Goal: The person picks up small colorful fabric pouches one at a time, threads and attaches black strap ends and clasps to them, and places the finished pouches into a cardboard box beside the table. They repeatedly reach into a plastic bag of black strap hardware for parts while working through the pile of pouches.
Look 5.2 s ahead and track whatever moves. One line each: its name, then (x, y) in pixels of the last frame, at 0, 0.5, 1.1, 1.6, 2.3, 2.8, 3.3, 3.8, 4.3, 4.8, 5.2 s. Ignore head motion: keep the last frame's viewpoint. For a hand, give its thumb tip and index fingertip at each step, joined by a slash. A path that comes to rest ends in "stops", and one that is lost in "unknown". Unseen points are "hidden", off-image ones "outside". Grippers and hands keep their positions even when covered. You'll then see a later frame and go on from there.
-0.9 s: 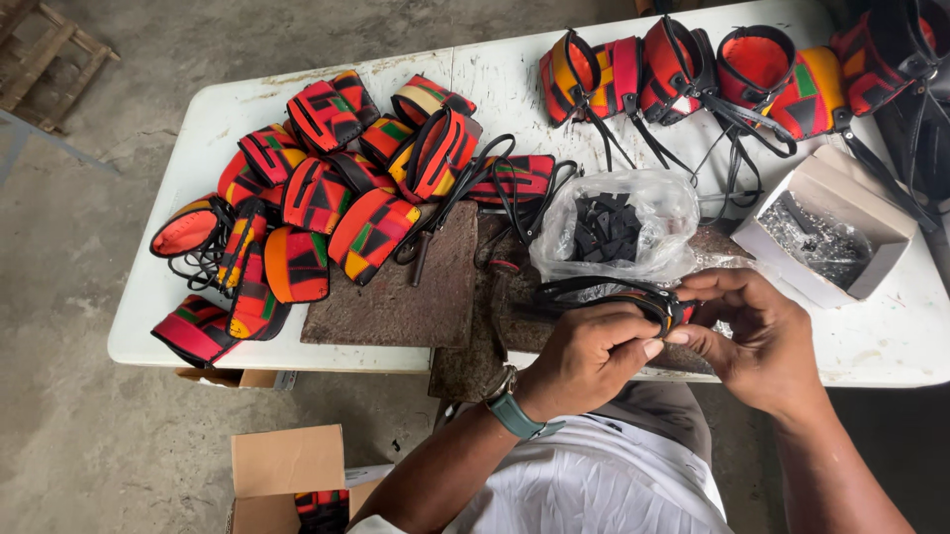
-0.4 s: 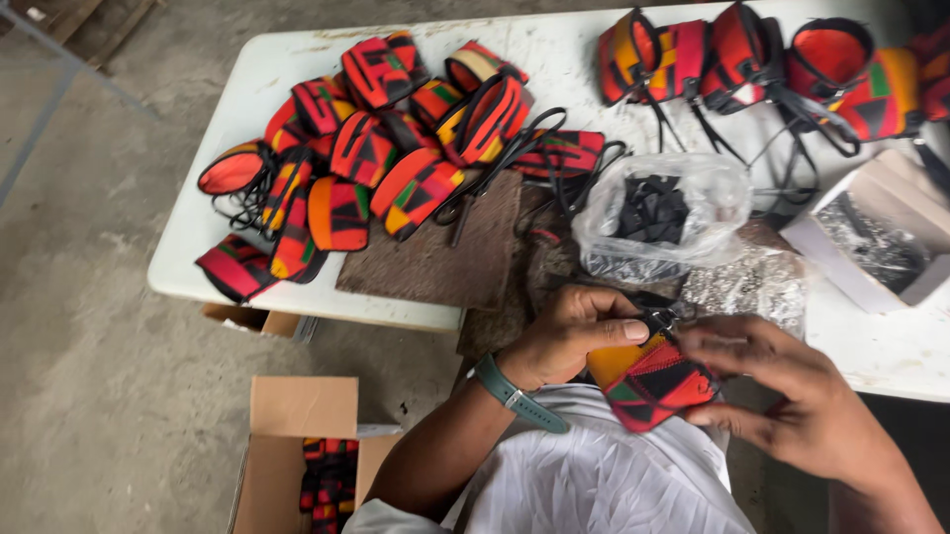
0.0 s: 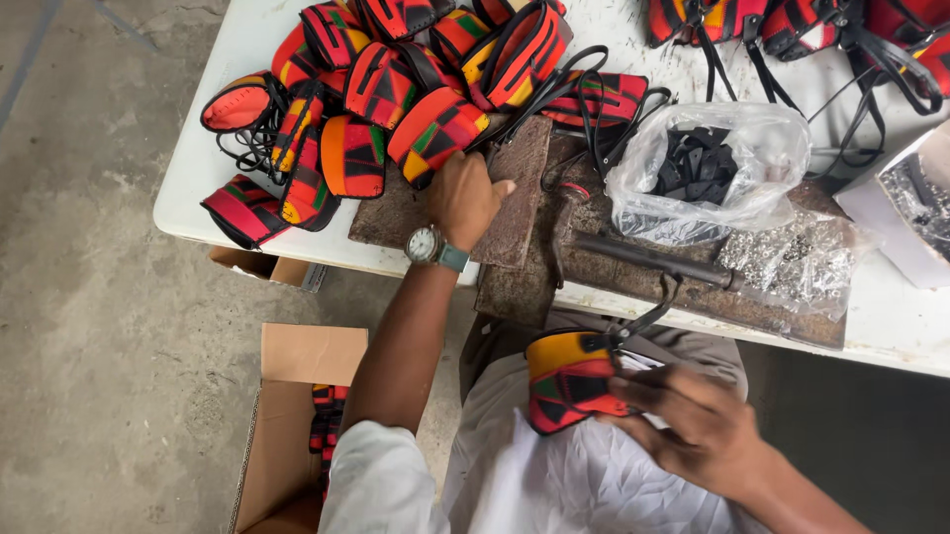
colorful fabric pouch with black strap: (574, 381) (517, 334) (531, 346) (532, 337) (538, 322) (536, 335) (532, 341) (528, 347) (522, 354) (517, 366) (520, 364)
short metal punch rod: (492, 186) (495, 211) (514, 310) (515, 303) (524, 300) (519, 297) (514, 295) (510, 293) (512, 323) (509, 336) (500, 334)
metal claw hammer: (631, 255) (631, 255) (631, 255) (617, 247) (644, 223) (611, 288) (631, 221) (646, 237) stops
left hand: (514, 183)/(483, 172) (504, 223)/(503, 204) (522, 319)/(525, 302) (524, 317)/(518, 303) (530, 304)/(524, 291) (525, 319)/(525, 304) (576, 260)/(572, 241) (552, 282)/(547, 254) (530, 337)/(532, 329) (521, 345)/(521, 333) (511, 339)/(510, 328)
right hand: (611, 416)/(617, 379) (549, 366)/(545, 347) (544, 376)/(542, 348) (606, 249)/(613, 221) (690, 250)/(683, 227) (639, 280)/(620, 246) (627, 203)/(616, 176) (594, 287)/(590, 269) (581, 375)/(575, 324) (557, 401)/(553, 357) (535, 401)/(539, 367)

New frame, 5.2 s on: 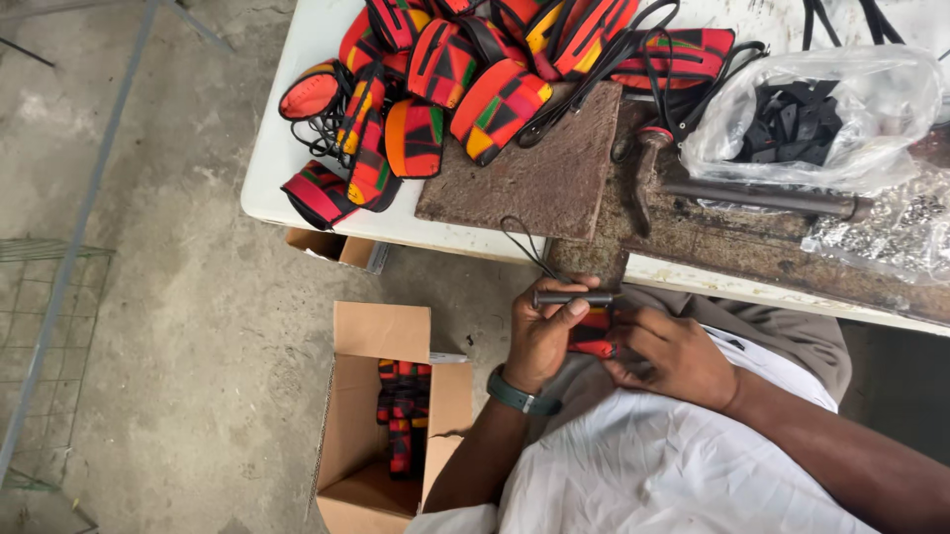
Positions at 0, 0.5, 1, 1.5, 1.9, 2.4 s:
colorful fabric pouch with black strap: (591, 331) (581, 311) (608, 303) (604, 305) (603, 293) (600, 304)
short metal punch rod: (572, 298) (518, 296) (590, 277) (594, 276) (589, 269) hidden
metal claw hammer: (738, 194) (738, 194) (738, 194) (725, 199) (710, 140) (674, 244)
left hand: (581, 305)/(581, 294) (523, 296)/(517, 290) (606, 287)/(600, 270) (601, 289)/(604, 278) (605, 279)/(603, 270) (601, 289)/(609, 281)
right hand: (606, 369)/(611, 334) (605, 348)/(607, 320) (613, 339)/(595, 322) (690, 217)/(714, 195) (706, 147)/(727, 123) (703, 244)/(679, 211)

